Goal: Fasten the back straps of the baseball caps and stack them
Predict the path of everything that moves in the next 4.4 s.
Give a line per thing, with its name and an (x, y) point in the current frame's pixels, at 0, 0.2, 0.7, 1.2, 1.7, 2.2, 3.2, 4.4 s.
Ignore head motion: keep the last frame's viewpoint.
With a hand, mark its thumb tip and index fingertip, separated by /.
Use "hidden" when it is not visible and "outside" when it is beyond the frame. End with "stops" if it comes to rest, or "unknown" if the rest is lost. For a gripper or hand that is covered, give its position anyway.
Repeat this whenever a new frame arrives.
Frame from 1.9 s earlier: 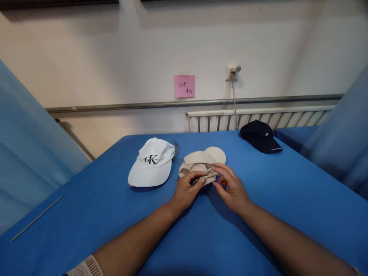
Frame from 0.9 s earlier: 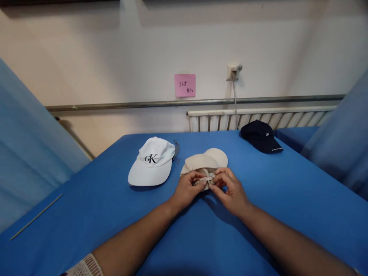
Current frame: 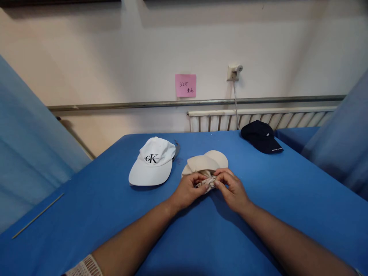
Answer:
beige baseball cap: (205, 167) (204, 165) (204, 166) (202, 167) (203, 167) (204, 168) (207, 168) (208, 181)
left hand: (212, 186)/(210, 183) (210, 184)/(209, 180) (207, 182)/(209, 177) (206, 187)/(210, 180) (204, 192)/(210, 193) (205, 196)/(210, 199) (201, 188)/(203, 183) (200, 179)/(199, 184)
right hand: (217, 181)/(217, 185) (218, 180)/(215, 181) (219, 183)/(214, 181) (215, 189)/(213, 182) (221, 184)/(221, 183) (228, 180)/(225, 177) (225, 180)/(225, 176) (211, 192)/(215, 194)

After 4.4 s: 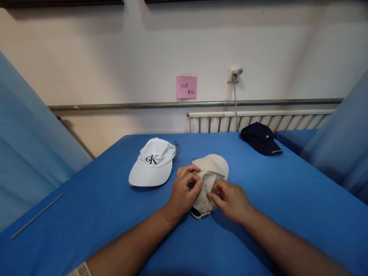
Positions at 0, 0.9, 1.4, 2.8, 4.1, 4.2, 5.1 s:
beige baseball cap: (208, 182) (204, 184) (203, 184) (204, 184) (204, 181) (203, 181) (201, 179)
left hand: (200, 180)/(200, 185) (187, 178)/(188, 175) (184, 174)/(186, 175) (184, 182)/(186, 184) (191, 184)/(184, 191) (188, 175)/(182, 184) (183, 174)/(182, 178)
right hand: (211, 193)/(215, 195) (218, 186)/(220, 190) (224, 177)/(224, 176) (229, 174)/(229, 174) (229, 175)/(228, 176) (227, 180)/(227, 181) (232, 171)/(231, 170)

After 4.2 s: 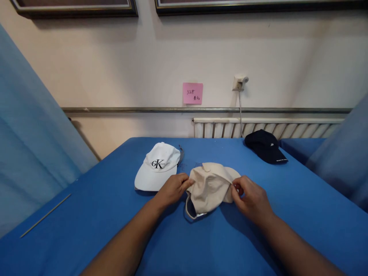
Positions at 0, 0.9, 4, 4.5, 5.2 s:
beige baseball cap: (211, 188) (209, 185) (318, 183) (317, 187) (317, 187)
left hand: (195, 180)/(188, 189) (190, 180)/(189, 184) (197, 191)/(198, 194) (194, 190)/(197, 190) (155, 163)/(151, 160)
right hand: (234, 188)/(233, 189) (238, 178)/(237, 177) (346, 219)/(355, 221) unknown

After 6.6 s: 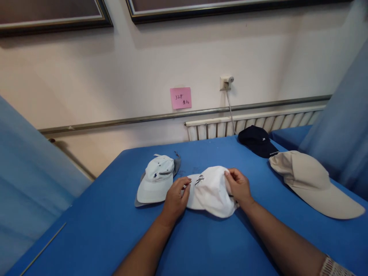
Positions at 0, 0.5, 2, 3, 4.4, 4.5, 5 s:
white baseball cap with CK logo: (210, 191) (215, 178) (210, 169) (208, 170) (205, 174) stops
left hand: (189, 187)/(192, 184) (206, 201)/(212, 197) (196, 196)/(201, 196) (211, 205)/(212, 206) (205, 195)/(206, 197) stops
right hand: (226, 173)/(225, 174) (222, 174)/(223, 179) (221, 180)/(224, 185) (219, 178)/(220, 184) (212, 190)/(213, 195) stops

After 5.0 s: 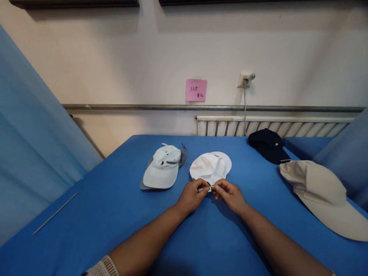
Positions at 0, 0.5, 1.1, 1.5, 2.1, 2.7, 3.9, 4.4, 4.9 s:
left hand: (209, 189)/(210, 190) (214, 196)/(214, 191) (210, 192)/(213, 190) (209, 192)/(213, 189) (207, 190)/(209, 187) (207, 189)/(210, 186) (212, 192)/(214, 187) stops

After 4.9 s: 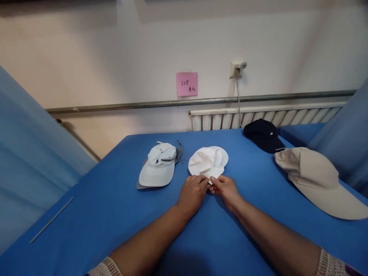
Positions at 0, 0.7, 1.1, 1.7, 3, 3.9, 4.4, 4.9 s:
white baseball cap with CK logo: (208, 163) (208, 162) (208, 162) (209, 162) (208, 165) (209, 173) stops
left hand: (209, 185)/(211, 182) (207, 182)/(208, 182) (208, 182)/(207, 184) (209, 187)/(212, 183) (196, 176)/(195, 179) (208, 187)/(207, 192) (197, 180)/(198, 176) (196, 176)/(196, 176)
right hand: (210, 177)/(212, 183) (211, 176)/(212, 183) (210, 176)/(212, 184) (213, 173)/(213, 182) (221, 176)/(223, 174) (220, 174)/(223, 168) unknown

